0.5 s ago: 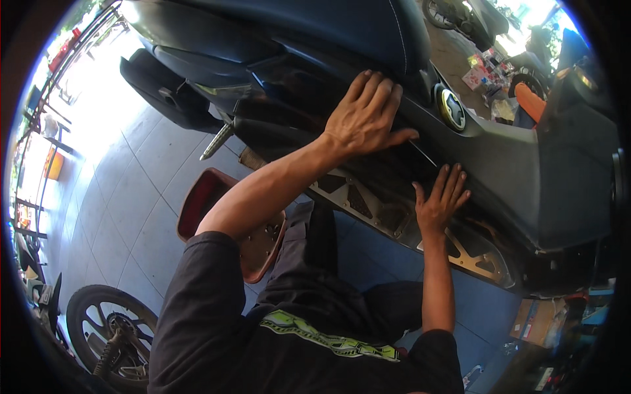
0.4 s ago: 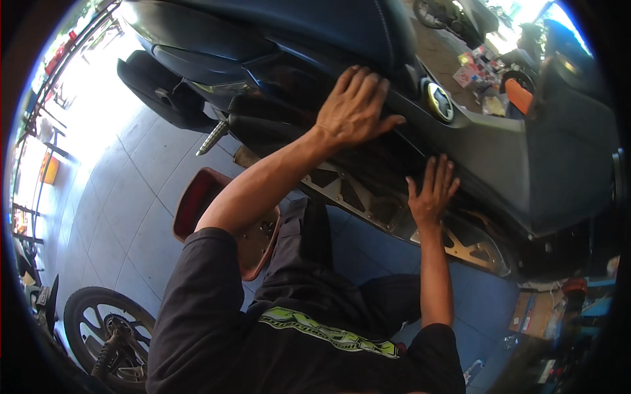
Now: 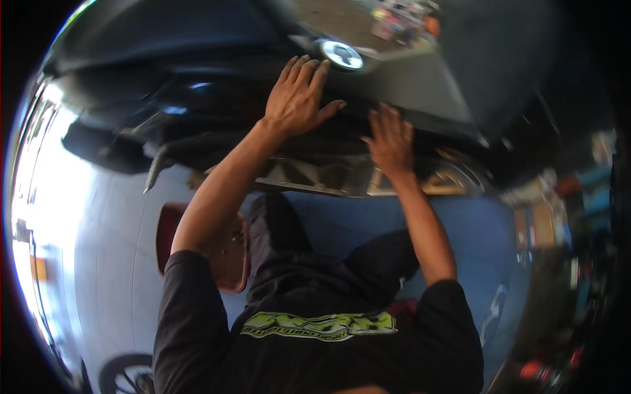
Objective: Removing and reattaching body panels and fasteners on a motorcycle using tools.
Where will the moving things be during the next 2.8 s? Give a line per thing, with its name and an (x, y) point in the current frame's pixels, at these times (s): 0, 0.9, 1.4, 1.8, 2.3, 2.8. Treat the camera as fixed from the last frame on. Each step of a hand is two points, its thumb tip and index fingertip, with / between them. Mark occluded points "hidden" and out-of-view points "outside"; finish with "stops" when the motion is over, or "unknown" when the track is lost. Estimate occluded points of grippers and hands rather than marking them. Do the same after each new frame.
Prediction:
glossy black scooter side panel: (350, 126) (371, 138) (397, 131) (405, 131) (373, 130) (334, 138)
left hand: (343, 102)/(328, 60) (414, 51)/(389, 50) (420, 42)/(419, 55) (412, 42)/(406, 43) (411, 71)/(387, 54) (358, 149)/(357, 120)
right hand: (368, 139)/(374, 112) (383, 145)/(388, 121) (420, 136)/(439, 110) (426, 142)/(439, 120) (447, 136)/(450, 121) (363, 109)/(367, 91)

